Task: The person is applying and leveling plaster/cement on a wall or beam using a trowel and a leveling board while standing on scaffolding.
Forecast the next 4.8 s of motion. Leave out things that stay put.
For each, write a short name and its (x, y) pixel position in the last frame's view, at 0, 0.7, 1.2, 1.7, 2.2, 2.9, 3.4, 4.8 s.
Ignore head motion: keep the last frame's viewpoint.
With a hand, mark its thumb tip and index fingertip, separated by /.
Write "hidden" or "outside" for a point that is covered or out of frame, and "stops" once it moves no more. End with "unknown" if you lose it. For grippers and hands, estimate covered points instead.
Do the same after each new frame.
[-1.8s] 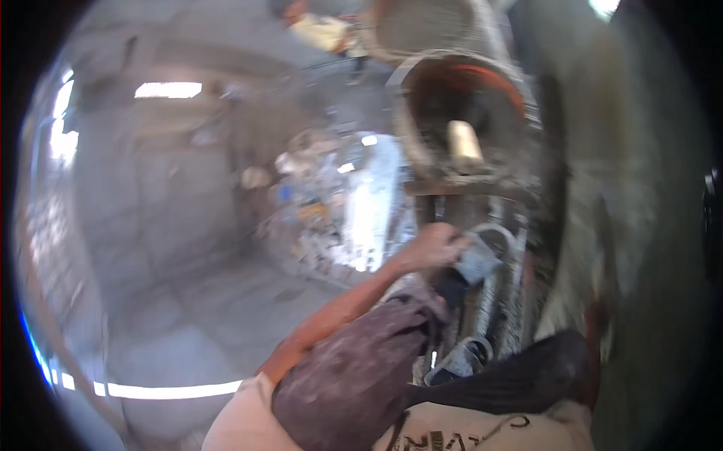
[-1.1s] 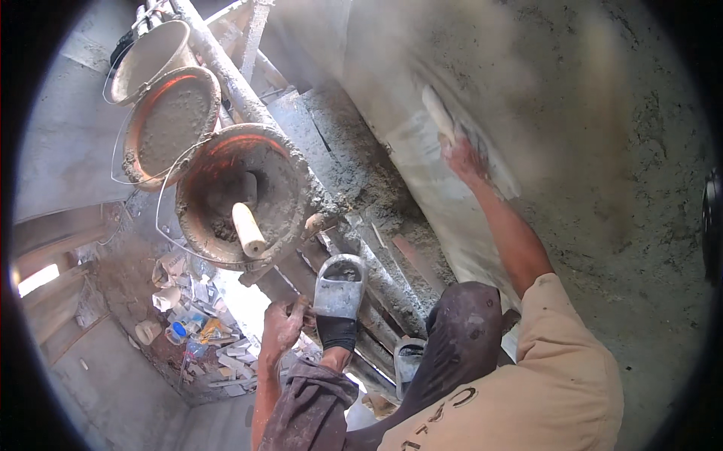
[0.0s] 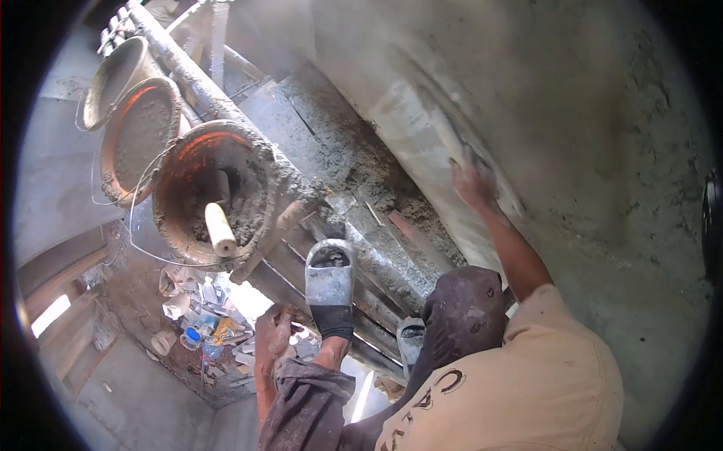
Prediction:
long wooden plastering float: (463, 149) (491, 176) (520, 207) (504, 200) (479, 208) hidden hidden hidden
left hand: (289, 305)/(296, 312) (320, 264)/(324, 272) (333, 257)/(336, 264) (315, 267)/(319, 274) (312, 270)/(309, 294) (360, 270)/(346, 280) (291, 264)/(302, 269) (252, 231)/(249, 241)
right hand: (456, 165)/(472, 146) (485, 206)/(501, 186) (517, 246)/(529, 227) (506, 237)/(519, 218) (485, 258)/(497, 241) (458, 389)/(460, 385) (475, 351)/(477, 352) (122, 98)/(119, 87)

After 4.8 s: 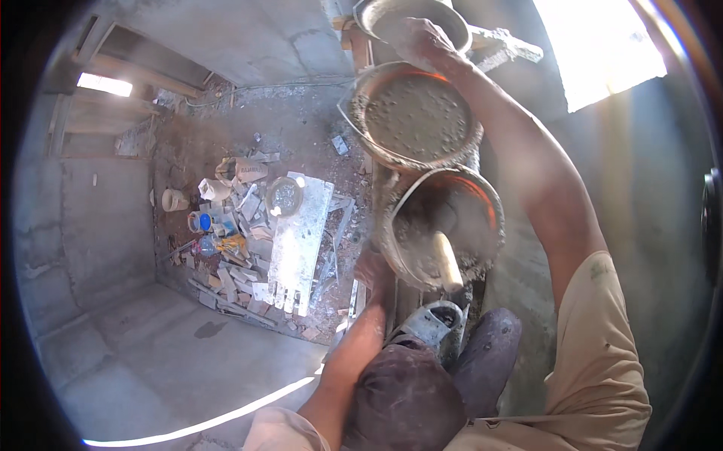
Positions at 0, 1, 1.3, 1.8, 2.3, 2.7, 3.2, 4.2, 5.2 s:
grey water bucket: (411, 25) (432, 28) (525, 52) (576, 232) (554, 311) (557, 306) (559, 296) (561, 270) (453, 8)
left hand: (388, 243)/(375, 244) (375, 242)/(366, 248) (376, 243)/(364, 246) (374, 231)/(363, 241) (367, 231)/(361, 240) (367, 232)/(360, 239) (374, 233)/(360, 243) (367, 234)/(362, 242) (373, 238)/(366, 245)
right hand: (396, 42)/(397, 27) outside unknown

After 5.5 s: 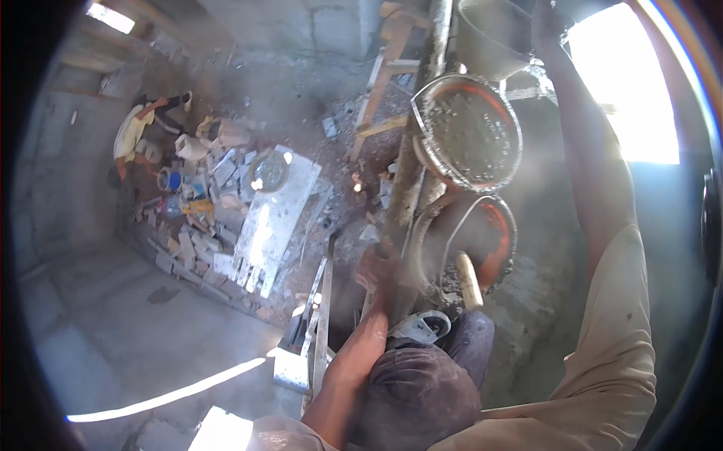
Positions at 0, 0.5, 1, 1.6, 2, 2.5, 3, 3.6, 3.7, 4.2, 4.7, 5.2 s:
wooden-handled trowel: (465, 271) (465, 271) (470, 265) (500, 297) (522, 296) (539, 276) (518, 262) (507, 272) (497, 275) (539, 283) (536, 271) (555, 232)
left hand: (387, 240)/(376, 248) (392, 236)/(381, 244) (390, 229)/(372, 236) (386, 234)/(370, 232) (384, 237)/(368, 235) (383, 236)/(370, 236) (387, 235)/(371, 234) (394, 233)/(373, 238) (392, 232)/(372, 237) (392, 230)/(373, 238) (391, 235)/(369, 235) (397, 230)/(375, 237)
right hand: outside/(534, 2) (519, 64)/(517, 70) (476, 262)/(494, 264) (491, 334)/(495, 322) (513, 327)/(516, 321) (538, 285)/(540, 276) (522, 287)/(524, 273) (525, 285)/(516, 277) (519, 290)/(517, 283) (560, 305)/(562, 285) (554, 269)/(557, 257) (562, 254)/(564, 240)

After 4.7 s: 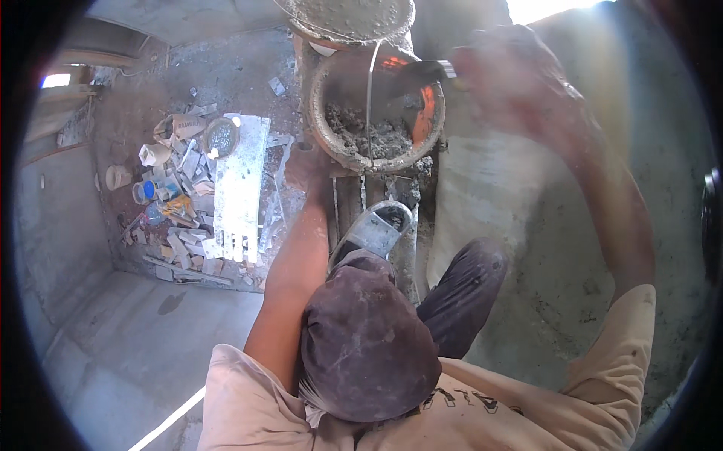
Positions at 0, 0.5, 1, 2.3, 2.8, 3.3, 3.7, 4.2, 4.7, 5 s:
wooden-handled trowel: (435, 72) (454, 40) (526, 91) (517, 204) (500, 201) (441, 134) (393, 148) (401, 136) (402, 114) (421, 122)
orange mortar bucket: (376, 106) (376, 106) (376, 106) (394, 111) (388, 129) (375, 118) (387, 121) stops
left hand: (324, 137)/(305, 147) (325, 129)/(311, 147) (323, 137)/(311, 150) (405, 107)/(407, 126) (371, 118)/(371, 142) (301, 96)/(313, 93) (329, 103)/(343, 103) (335, 97)/(336, 99) (344, 94)/(353, 99) (330, 93)/(344, 110)
right hand: (468, 72)/(469, 62) (487, 71)/(485, 59) (533, 94)/(538, 92) (506, 249)/(498, 251) (496, 241)/(496, 231) (454, 139)/(459, 123) (420, 164)/(438, 169) (438, 135)/(443, 132) (438, 106)/(437, 103) (438, 129)/(440, 123)

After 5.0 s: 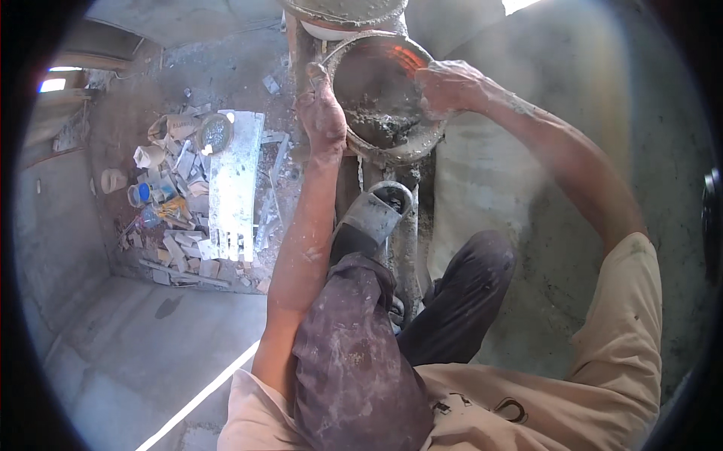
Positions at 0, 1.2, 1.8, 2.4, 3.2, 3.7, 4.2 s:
wooden-handled trowel: (416, 99) (399, 84) (405, 94) (408, 88) (442, 132) (460, 151) (505, 210)
orange mortar bucket: (382, 97) (384, 99) (371, 98) (376, 98) (341, 89) stops
left hand: (322, 68)/(337, 89) (310, 86)/(313, 85) (309, 87)/(309, 88) (307, 84)/(312, 99) (278, 81)/(265, 94) (260, 69)/(258, 82) (273, 78)/(257, 100)
right hand: (433, 106)/(435, 100) (420, 107)/(432, 106) (418, 105)/(418, 101) (411, 102)/(418, 97) (450, 172)/(449, 169) (449, 172)/(451, 169) (501, 242)/(499, 241)

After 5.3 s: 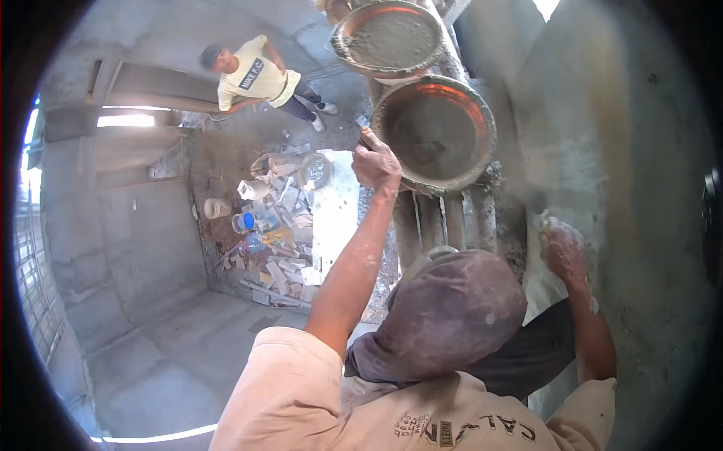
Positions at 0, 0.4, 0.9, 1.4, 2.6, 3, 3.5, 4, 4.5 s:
wooden-handled trowel: (544, 220) (520, 210) (517, 201) (500, 168) (538, 141) (534, 162) (546, 183) (566, 159) (576, 195)
orange mortar bucket: (433, 133) (428, 133) (425, 134) (414, 130) (431, 133) (420, 135) (419, 127) (505, 190) (410, 115)
left hand: (369, 126)/(373, 150) (365, 126)/(369, 151) (366, 127)/(369, 151) (352, 127)/(353, 150) (365, 125)/(368, 148) (357, 130)/(358, 144) (372, 150)/(355, 143) (489, 333)/(484, 324) (321, 228)/(318, 221)
right hand: (544, 241)/(550, 225) (526, 228)/(531, 215) (529, 217)/(533, 206) (526, 188)/(523, 178) (550, 163)/(555, 154) (543, 179)/(553, 172) (542, 180)/(543, 176) (567, 177)/(569, 175) (582, 202)/(582, 205)

